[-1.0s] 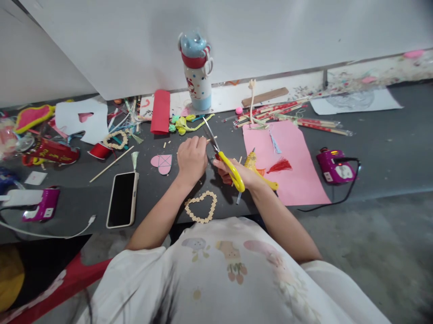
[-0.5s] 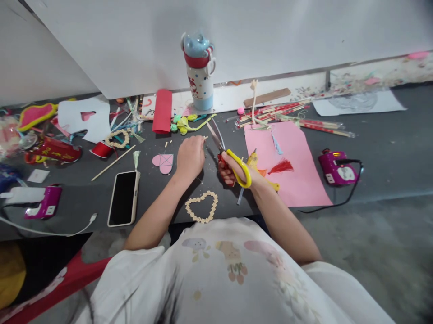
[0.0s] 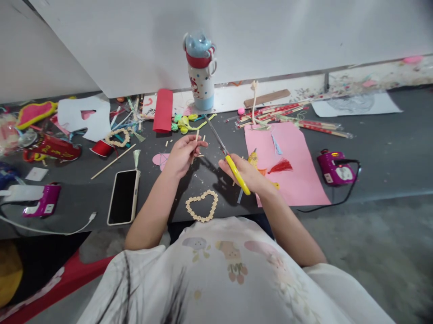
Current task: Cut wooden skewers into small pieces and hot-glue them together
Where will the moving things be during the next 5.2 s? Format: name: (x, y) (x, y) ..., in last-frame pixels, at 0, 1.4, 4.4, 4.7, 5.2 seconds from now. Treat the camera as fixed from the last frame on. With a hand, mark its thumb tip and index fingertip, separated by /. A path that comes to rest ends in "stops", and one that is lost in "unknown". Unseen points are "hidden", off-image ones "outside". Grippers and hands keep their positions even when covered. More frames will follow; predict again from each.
yellow and red handled scissors: (228, 157) hidden hidden (225, 179) (217, 179)
wooden skewer: (196, 142) (229, 151) (198, 160) (189, 156) (194, 159)
left hand: (200, 141)/(200, 139) (230, 156)/(227, 157) (201, 161)/(207, 165) (192, 158)/(199, 163) (195, 161)/(195, 172)

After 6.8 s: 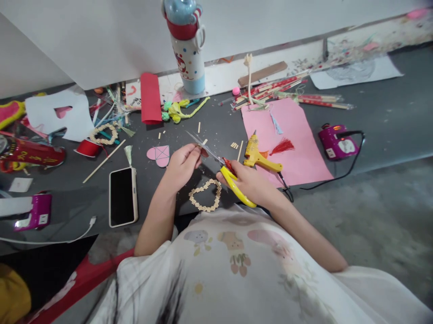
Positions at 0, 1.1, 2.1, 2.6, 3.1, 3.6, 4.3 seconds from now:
yellow and red handled scissors: (224, 167) (242, 172) (252, 167) (235, 166) (231, 165) (229, 161) (228, 161)
wooden skewer: (202, 147) hidden (220, 137) (211, 137) (210, 142) (209, 137) (206, 139)
left hand: (202, 147)/(204, 158) (231, 146)/(228, 147) (225, 138)/(220, 146) (213, 138)/(209, 151) (209, 146)/(209, 155) (208, 142)/(206, 151) (208, 141)/(209, 147)
right hand: (217, 175)/(230, 176) (235, 180)/(245, 182) (246, 172)/(247, 176) (229, 176)/(238, 180) (224, 174)/(237, 179) (221, 169)/(233, 175) (221, 172)/(231, 173)

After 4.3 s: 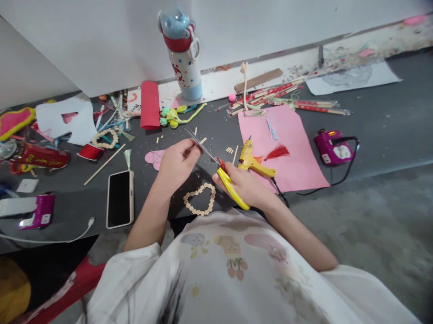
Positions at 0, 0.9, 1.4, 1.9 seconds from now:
yellow and red handled scissors: (219, 167) (215, 156) (218, 156) (227, 170)
left hand: (200, 147)/(201, 152) (263, 170)/(262, 165) (268, 173)/(261, 171) (223, 155)/(228, 148)
right hand: (212, 177)/(223, 178) (239, 160)/(228, 167) (244, 158)/(232, 161) (218, 165)/(223, 173)

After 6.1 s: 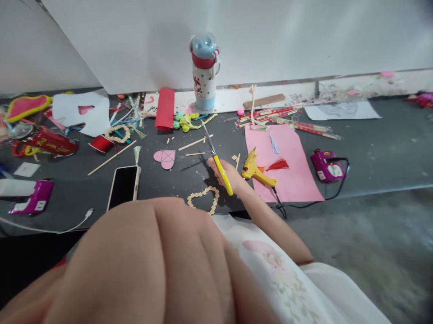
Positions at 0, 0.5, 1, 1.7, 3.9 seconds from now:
wooden skewer: (196, 142) (196, 142) (196, 142) (204, 149) (203, 143)

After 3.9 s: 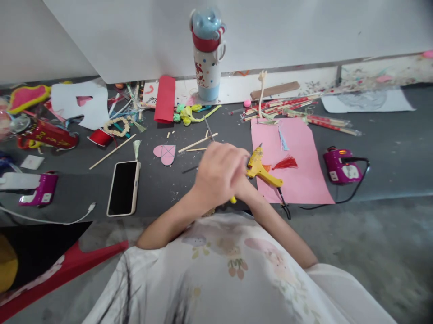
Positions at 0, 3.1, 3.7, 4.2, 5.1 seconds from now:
yellow and red handled scissors: hidden (219, 139) (224, 166) (225, 172) (221, 164)
wooden skewer: (198, 143) (198, 143) (204, 150) (206, 155) (200, 146)
left hand: (243, 161)/(249, 158) (238, 160)/(242, 156) (198, 156)/(204, 153) (200, 163)/(201, 173) (278, 187)/(274, 180)

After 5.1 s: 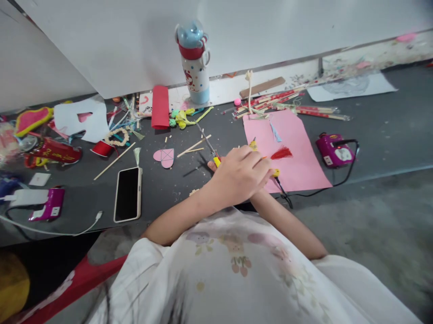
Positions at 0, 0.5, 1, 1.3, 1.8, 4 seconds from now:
yellow and red handled scissors: (218, 160) (215, 156) (212, 141) (223, 160) (224, 166) hidden
wooden skewer: (194, 146) (194, 146) (194, 146) (207, 142) (205, 153) (197, 143)
left hand: (271, 173)/(268, 168) (261, 163)/(261, 165) (228, 161)/(238, 149) (203, 153)/(204, 148) (199, 162)/(201, 168) (259, 175)/(252, 172)

